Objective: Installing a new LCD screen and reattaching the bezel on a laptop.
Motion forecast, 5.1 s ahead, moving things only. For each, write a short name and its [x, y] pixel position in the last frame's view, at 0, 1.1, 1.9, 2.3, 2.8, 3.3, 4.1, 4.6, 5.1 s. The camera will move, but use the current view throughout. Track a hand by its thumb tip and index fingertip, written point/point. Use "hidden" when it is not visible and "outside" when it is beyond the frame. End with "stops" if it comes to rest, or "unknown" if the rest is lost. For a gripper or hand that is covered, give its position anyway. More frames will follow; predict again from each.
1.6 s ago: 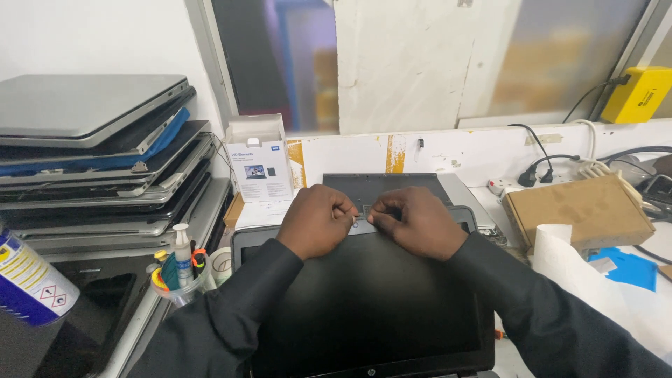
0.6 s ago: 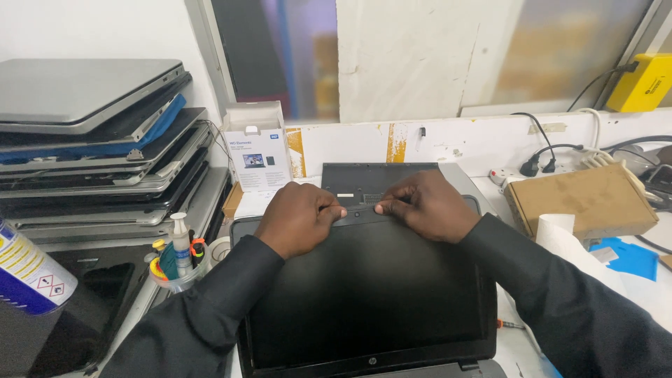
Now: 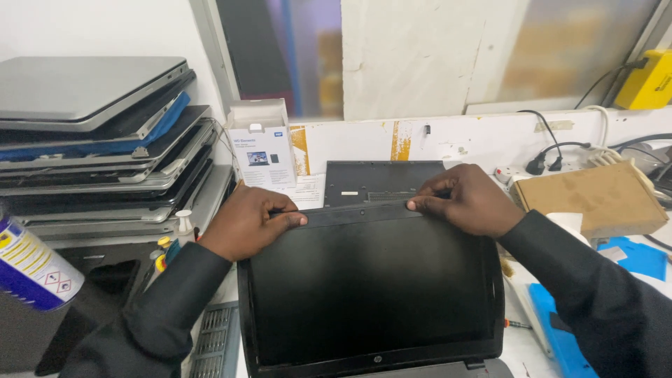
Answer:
black laptop screen bezel: [370, 288] [365, 289] [374, 285] [383, 283] [390, 279] [391, 274] [384, 278] stops
left hand: [302, 212]/[298, 219] [248, 223]/[258, 216] [402, 197]/[404, 212] [405, 198]/[406, 211] [434, 207]/[433, 215] [438, 210]/[435, 214] [468, 200]/[466, 207] [490, 201]/[482, 206] [509, 218]/[500, 212]
right hand: [411, 199]/[414, 203] [395, 209]/[397, 216] [438, 192]/[435, 204] [438, 197]/[437, 200] [463, 194]/[453, 201] [478, 197]/[464, 197] [486, 199]/[469, 199] [492, 224]/[479, 235] [498, 250]/[484, 263]

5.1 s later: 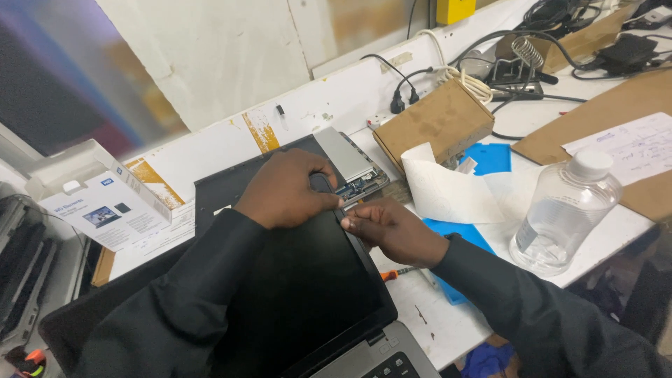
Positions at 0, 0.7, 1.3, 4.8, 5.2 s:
black laptop screen bezel: [231, 305] [223, 307] [219, 322] [241, 341] [246, 342]
left hand: [335, 188]/[331, 184] [357, 230]/[348, 225] [354, 332]/[355, 325] [393, 366]/[393, 345] [387, 356]/[379, 368]
right hand: [347, 219]/[341, 237] [358, 244]/[358, 262] [366, 293]/[358, 288] outside [410, 346]/[392, 316]

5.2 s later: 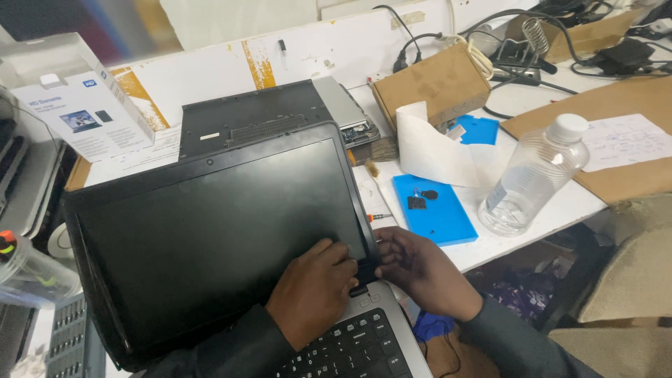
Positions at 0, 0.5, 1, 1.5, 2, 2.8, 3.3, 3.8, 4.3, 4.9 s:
black laptop screen bezel: [226, 247] [231, 232] [236, 229] [239, 224] [239, 223] [240, 221] [241, 220] [241, 219] [238, 221] [246, 215]
left hand: [354, 278]/[346, 287] [359, 285]/[352, 273] [352, 291]/[350, 283] [356, 284]/[358, 277] [358, 280]/[355, 272] [360, 285]/[360, 263] stops
right hand: [377, 271]/[366, 244] [372, 268]/[363, 248] [376, 265]/[385, 259] [375, 258]/[383, 257] [378, 258]/[384, 259] [375, 257]/[381, 261] [375, 257]/[381, 261] [375, 260]/[381, 266] [374, 264]/[380, 265] [376, 267]/[385, 248]

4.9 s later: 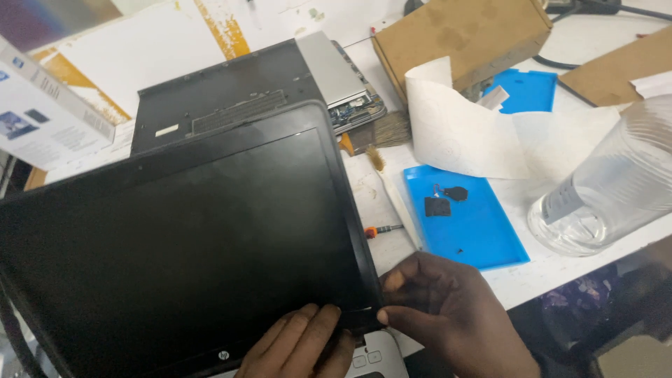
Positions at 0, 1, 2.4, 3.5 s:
black laptop screen bezel: [183, 265] [192, 262] [191, 255] [200, 254]
left hand: [361, 345]/[351, 319] [354, 335]/[360, 303] [334, 307]/[339, 308] [356, 321]/[352, 313]
right hand: [377, 318]/[389, 290] [380, 318]/[389, 303] [386, 316]/[396, 300] [387, 314]/[390, 306]

